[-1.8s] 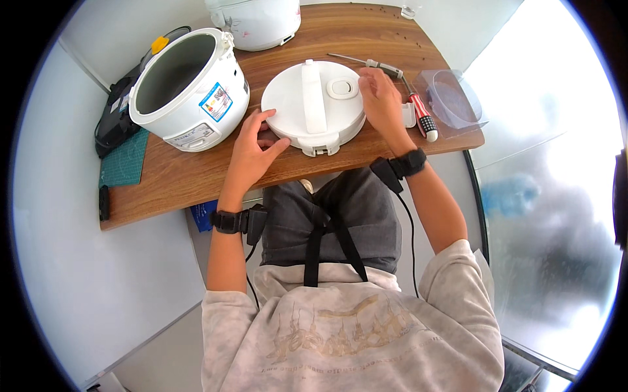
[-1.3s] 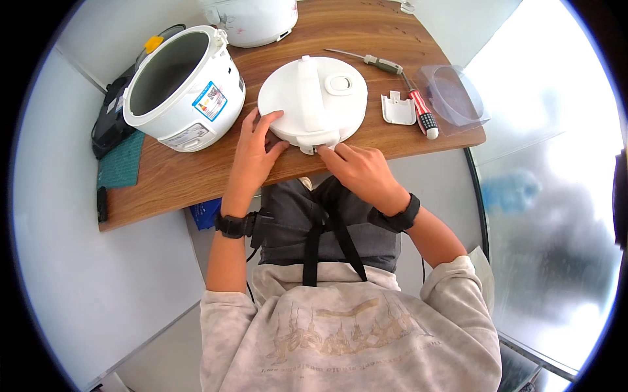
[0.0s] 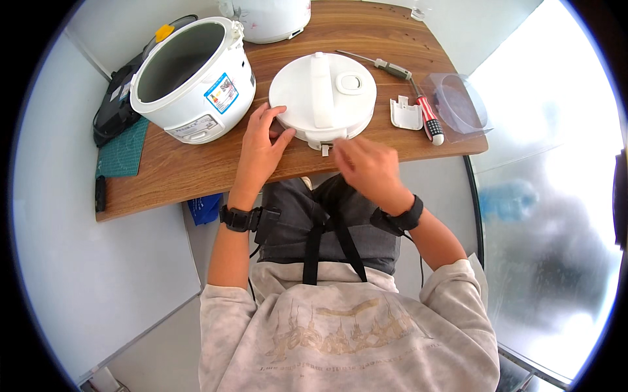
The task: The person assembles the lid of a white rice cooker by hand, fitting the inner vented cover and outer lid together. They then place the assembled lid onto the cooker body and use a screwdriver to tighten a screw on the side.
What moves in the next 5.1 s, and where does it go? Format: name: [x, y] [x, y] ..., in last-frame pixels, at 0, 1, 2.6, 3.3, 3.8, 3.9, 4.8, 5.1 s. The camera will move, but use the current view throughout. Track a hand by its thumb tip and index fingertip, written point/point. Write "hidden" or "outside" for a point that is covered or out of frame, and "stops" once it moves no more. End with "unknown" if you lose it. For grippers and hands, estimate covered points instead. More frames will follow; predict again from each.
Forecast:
white outer rice cooker lid with handle: [322, 96] [324, 92] [320, 92] [320, 90] [322, 90] [322, 90] [319, 86] [319, 83]
left hand: [291, 130]/[283, 108] [294, 116]/[286, 102] [294, 118]/[289, 102] [293, 113]/[287, 97] [292, 113]/[282, 97] [291, 114]/[281, 98] [290, 118]/[282, 103] [289, 122]/[283, 99]
right hand: [341, 148]/[345, 142] [358, 90]/[370, 74] [352, 90]/[363, 71] [351, 84]/[362, 69] [371, 77]/[363, 69] [373, 77]/[365, 72] [365, 75]/[364, 73] [362, 75]/[363, 72]

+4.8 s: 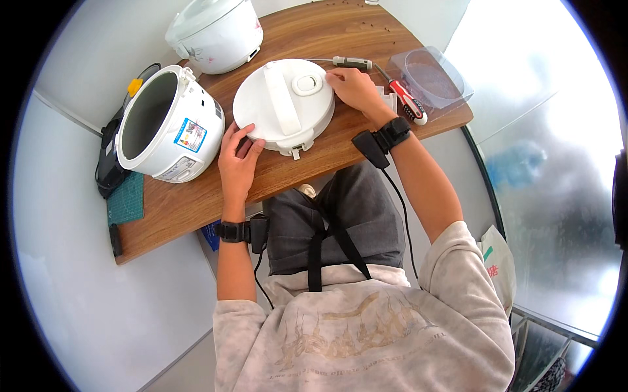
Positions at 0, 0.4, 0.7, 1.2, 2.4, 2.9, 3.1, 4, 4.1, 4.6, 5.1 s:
white outer rice cooker lid with handle: [284, 101] [283, 98] [276, 68] [288, 31] [277, 27] [281, 37] [283, 48] [284, 98] [285, 97] [286, 104] [287, 105]
left hand: [262, 139]/[253, 126] [263, 143]/[252, 123] [250, 124]/[237, 92] [229, 51]/[227, 19] [235, 42]/[226, 46] [236, 65]/[227, 63] [228, 80]/[224, 68] [237, 115]/[239, 83] [234, 118]/[239, 85] [237, 124]/[237, 99] [239, 114]/[237, 106]
right hand: [326, 77]/[326, 75] [322, 78]/[325, 74] [330, 46]/[334, 47] [359, 7]/[353, 17] [349, 66]/[344, 61] [327, 50]/[336, 44] [354, 33]/[341, 52] [334, 86]/[333, 96] [334, 89]/[334, 95] [329, 90]/[331, 97] [332, 92]/[335, 100]

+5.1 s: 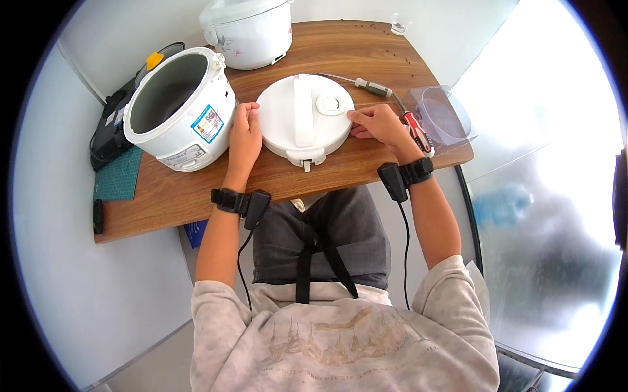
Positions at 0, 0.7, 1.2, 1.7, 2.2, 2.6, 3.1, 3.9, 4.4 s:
white outer rice cooker lid with handle: [304, 116] [307, 114] [307, 116] [309, 129] [305, 144] [302, 159] [302, 155] [307, 135] [311, 125]
left hand: [255, 114]/[255, 106] [276, 122]/[271, 114] [280, 125]/[269, 113] [272, 134]/[269, 105] [268, 143]/[266, 126] [334, 210]/[340, 189] [304, 189]/[325, 165] [270, 165]/[299, 129] [268, 154]/[280, 115]
right hand: [350, 112]/[350, 120] [351, 112]/[352, 109] [350, 111]/[349, 100] [349, 113]/[357, 115] [347, 134]/[354, 135] [358, 175]/[360, 173] [376, 165]/[373, 133] [360, 130]/[352, 107] [357, 118]/[365, 88]

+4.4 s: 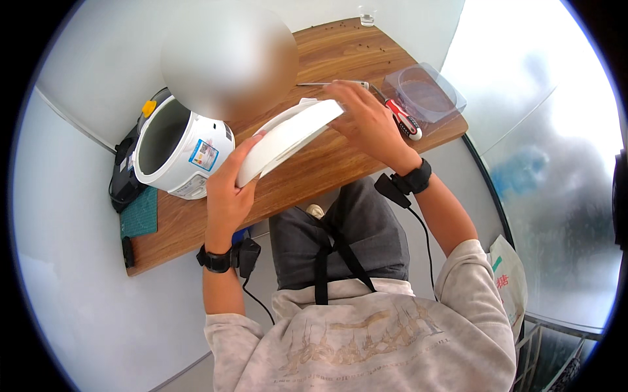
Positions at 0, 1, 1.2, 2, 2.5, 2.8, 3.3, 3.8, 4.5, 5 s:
white outer rice cooker lid with handle: [287, 136] [275, 130] [276, 126] [291, 127] [288, 126] [293, 119] [295, 128] [294, 158] [291, 158] [301, 153]
inner vented metal cover with white rim: [297, 145] [276, 125] [277, 122] [291, 123] [288, 122] [292, 116] [295, 126] [295, 161] [291, 160] [302, 154]
left hand: [257, 170]/[255, 136] [230, 140]/[228, 130] [235, 140]/[230, 129] [238, 137]/[254, 134] [237, 139]/[249, 135] [256, 147]/[262, 136] [260, 161]/[254, 138] [245, 160]/[243, 138] [257, 133]/[248, 120] [269, 120]/[255, 133]
right hand: [332, 118]/[329, 89] [331, 125]/[318, 120] [329, 131]/[317, 124] [345, 117]/[333, 118] [334, 133]/[328, 122] [339, 129]/[333, 118] [349, 119]/[359, 92] [274, 112]/[269, 104] [294, 100]/[289, 95] [307, 92]/[306, 91]

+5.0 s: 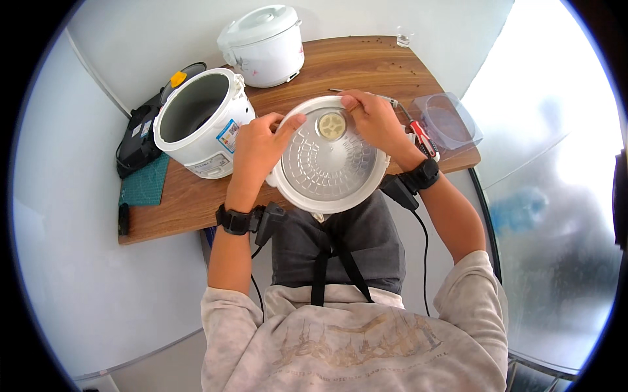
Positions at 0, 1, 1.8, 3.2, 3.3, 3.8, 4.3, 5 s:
white outer rice cooker lid with handle: [328, 154] [312, 112] [313, 113] [316, 122] [317, 122] [311, 130] [312, 124] [314, 116]
inner vented metal cover with white rim: [328, 155] [316, 123] [318, 127] [322, 138] [323, 137] [317, 143] [318, 137] [322, 129]
left hand: [305, 116]/[285, 126] [284, 121]/[269, 103] [298, 129]/[282, 108] [300, 143]/[281, 121] [299, 142]/[282, 121] [302, 147]/[286, 124] [305, 140]/[289, 117] [302, 137]/[290, 117]
right hand: [345, 97]/[342, 96] [369, 93]/[353, 85] [360, 111]/[352, 98] [358, 122]/[349, 90] [354, 125]/[346, 89] [334, 135]/[329, 110] [341, 124]/[335, 106] [363, 118]/[344, 92]

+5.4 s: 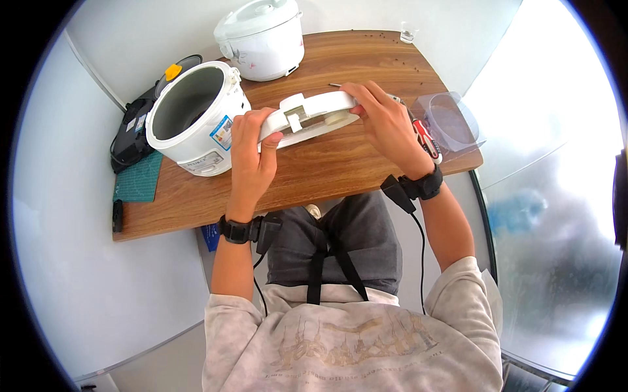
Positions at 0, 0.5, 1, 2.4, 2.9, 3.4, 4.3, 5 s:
white outer rice cooker lid with handle: [309, 110] [315, 104] [304, 105] [322, 108] [319, 116] [333, 140] [336, 155] [311, 170]
inner vented metal cover with white rim: [314, 126] [318, 120] [304, 115] [322, 109] [319, 117] [334, 142] [337, 157] [311, 183]
left hand: [283, 128]/[274, 113] [288, 123]/[280, 106] [267, 117]/[261, 100] [311, 164]/[302, 142] [308, 171]/[300, 149] [283, 159]/[292, 143] [279, 159]/[293, 148] [263, 199]/[263, 176]
right hand: [357, 110]/[346, 89] [360, 108]/[353, 82] [362, 104]/[355, 79] [357, 148]/[369, 115] [374, 130]/[369, 118] [385, 123]/[375, 117] [385, 126]/[376, 122] [331, 155]/[335, 105]

